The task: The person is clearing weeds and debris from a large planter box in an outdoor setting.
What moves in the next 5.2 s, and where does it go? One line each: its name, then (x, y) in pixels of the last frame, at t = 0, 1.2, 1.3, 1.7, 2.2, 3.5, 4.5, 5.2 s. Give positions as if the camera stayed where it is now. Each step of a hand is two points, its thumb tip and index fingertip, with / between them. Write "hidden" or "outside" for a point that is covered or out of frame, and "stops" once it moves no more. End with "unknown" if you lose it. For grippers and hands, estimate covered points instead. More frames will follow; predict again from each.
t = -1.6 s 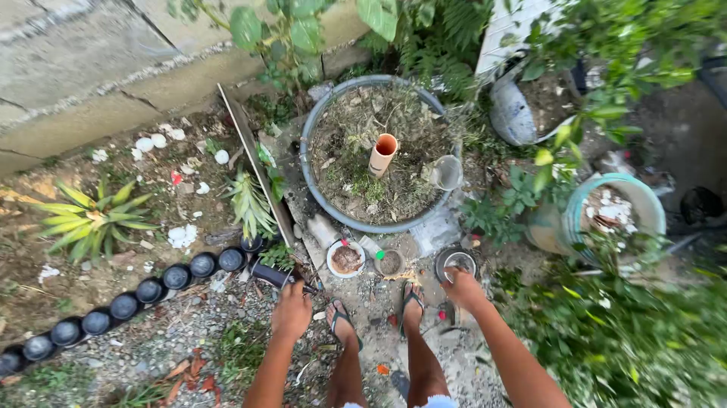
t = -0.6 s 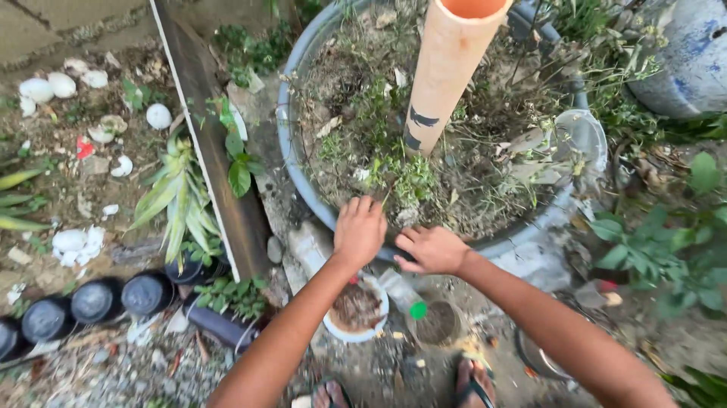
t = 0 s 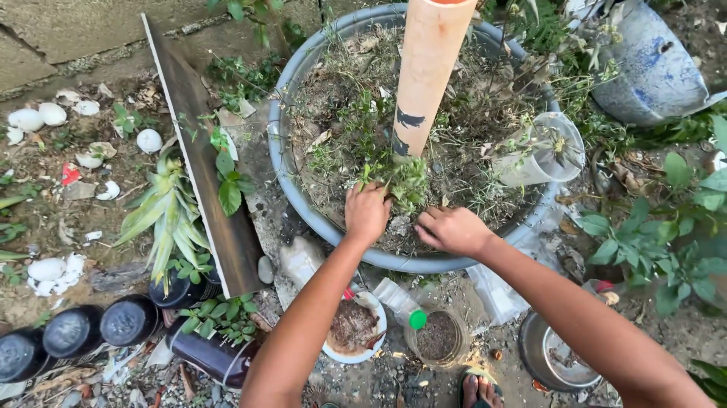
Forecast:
bunch of pale green leafy weeds: (407, 181) (399, 200) (395, 183) (338, 158) (365, 183) (416, 222) (437, 248) (438, 245)
left hand: (389, 201)/(387, 192) (386, 207)/(389, 195) (383, 198)/(381, 187) (337, 177)/(334, 170) (353, 203)/(346, 186) (389, 221)/(402, 204) (410, 244)/(421, 230) (411, 239)/(420, 227)
right hand: (418, 230)/(428, 223) (444, 234)/(446, 223) (437, 245)/(432, 217) (415, 243)/(413, 228) (422, 237)/(418, 229) (468, 212)/(467, 188) (488, 213)/(490, 212) (498, 225)/(498, 218)

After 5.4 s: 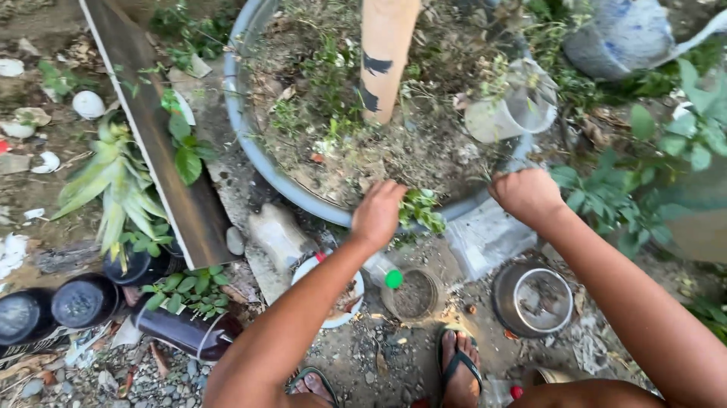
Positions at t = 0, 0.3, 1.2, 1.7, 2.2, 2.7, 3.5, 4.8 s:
bunch of pale green leafy weeds: (420, 211) (406, 184) (357, 125) (364, 132) (342, 131) (318, 133) (332, 135) (350, 154)
left hand: (389, 203)/(403, 190) (378, 189)/(391, 172) (358, 153)/(350, 143) (363, 163)/(352, 159) (337, 161)/(324, 153) (319, 161)/(298, 155) (330, 160)/(311, 154) (345, 181)/(330, 175)
right hand: (497, 191)/(508, 189) (472, 195)/(487, 193) (420, 195)/(403, 183) (410, 193)/(404, 190) (394, 206)/(379, 204) (405, 185)/(404, 178) (438, 144)/(425, 133) (415, 178)/(417, 172)

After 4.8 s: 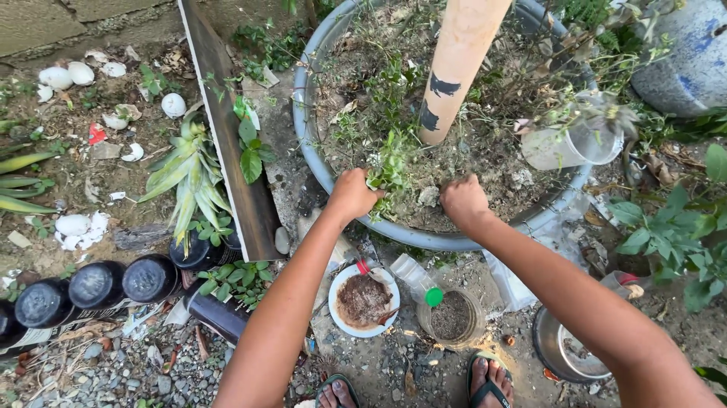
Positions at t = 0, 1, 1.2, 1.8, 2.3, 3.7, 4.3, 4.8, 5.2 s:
bunch of pale green leafy weeds: (391, 168) (326, 262) (320, 331) (359, 315) (368, 300) stops
small thin weed sprig: (344, 131) (344, 131) (344, 131) (344, 131) (344, 131) (344, 143) (308, 158) (314, 198) (349, 253)
left hand: (383, 194)/(369, 186) (320, 278)/(321, 265) (309, 345)/(323, 332) (353, 345)/(350, 326) (366, 195)/(368, 191) (362, 172)/(358, 179) (331, 182)/(331, 179) (307, 185)/(306, 180) (339, 251)/(344, 251)
right hand: (454, 199)/(456, 194) (366, 286)/(368, 276) (380, 328)/(388, 326) (380, 327)/(369, 310) (382, 218)/(382, 206) (393, 206)/(394, 190) (389, 207)/(391, 192) (391, 201)/(392, 188) (396, 196)/(391, 184)

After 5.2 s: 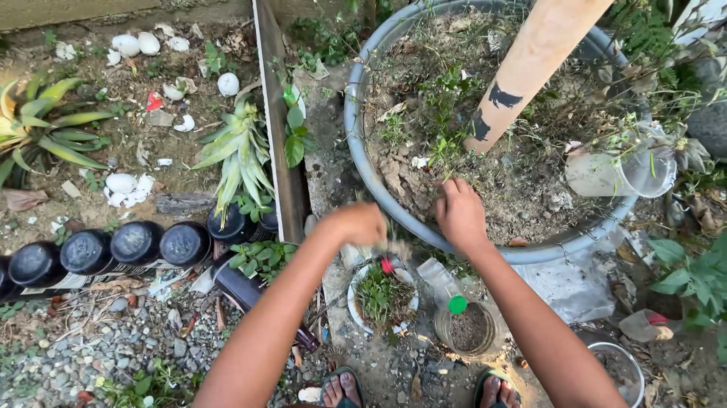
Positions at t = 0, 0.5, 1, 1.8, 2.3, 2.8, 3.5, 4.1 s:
yellow-green weed tuft: (443, 151) (443, 151) (443, 151) (443, 151) (443, 151) (443, 151) (452, 145) (463, 142)
left hand: (377, 243)/(382, 244) (413, 171)/(420, 164) (413, 148)/(406, 145) (445, 156)/(456, 135) (435, 149)/(431, 150) (390, 143)/(374, 137) (444, 162)/(444, 159) (443, 165)/(438, 169)
right hand: (442, 199)/(439, 186) (430, 194)/(433, 180) (427, 195)/(428, 182) (422, 200)/(425, 191) (429, 198)/(434, 191) (426, 195)/(430, 192) (422, 202)/(428, 201) (423, 198)/(429, 200)

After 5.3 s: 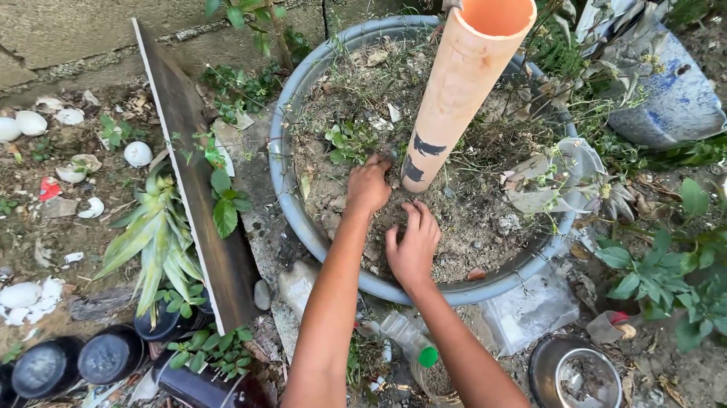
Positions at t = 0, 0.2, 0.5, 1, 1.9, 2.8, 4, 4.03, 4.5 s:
yellow-green weed tuft: (392, 156) (392, 157) (387, 156) (333, 135) (409, 365) hidden hidden hidden hidden
left hand: (382, 184)/(389, 166) (380, 188)/(389, 162) (386, 182)/(385, 168) (329, 165)/(325, 140) (371, 366)/(380, 362) (387, 256)/(387, 247) (397, 236)/(400, 229) (398, 236)/(400, 226) (404, 226)/(395, 220)
right hand: (396, 227)/(407, 204) (397, 228)/(409, 205) (398, 227)/(409, 204) (407, 224)/(418, 203) (443, 193)/(445, 186) (440, 208)/(435, 210) (438, 235)/(438, 225) (439, 234)/(438, 224) (439, 226)/(435, 217)

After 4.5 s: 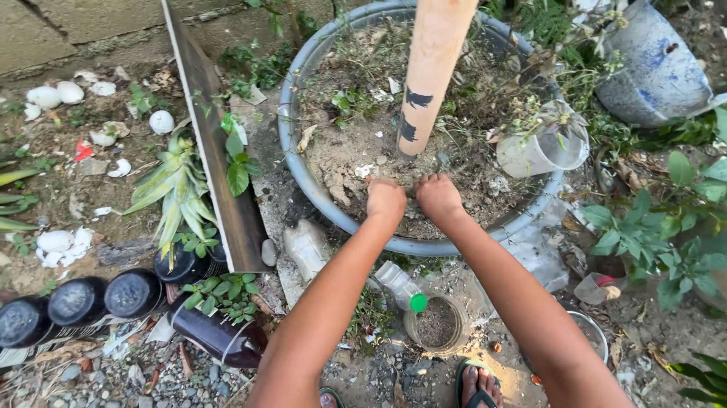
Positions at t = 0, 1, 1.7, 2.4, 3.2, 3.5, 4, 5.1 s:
broad-leaved green weed: (350, 103) (350, 103) (350, 103) (350, 103) (350, 103) (350, 103) (350, 103) (274, 94)
left hand: (395, 194)/(387, 190) (380, 192)/(384, 189) (391, 203)/(392, 201) (435, 201)/(432, 194) (390, 294)/(403, 295) (378, 242)/(373, 238) (367, 144)/(371, 125) (313, 127)/(306, 114)
right hand: (427, 194)/(424, 186) (448, 204)/(453, 205) (437, 202)/(437, 199) (491, 196)/(495, 194) (437, 280)/(417, 268) (423, 231)/(420, 230) (377, 187)/(372, 167) (347, 166)/(356, 142)

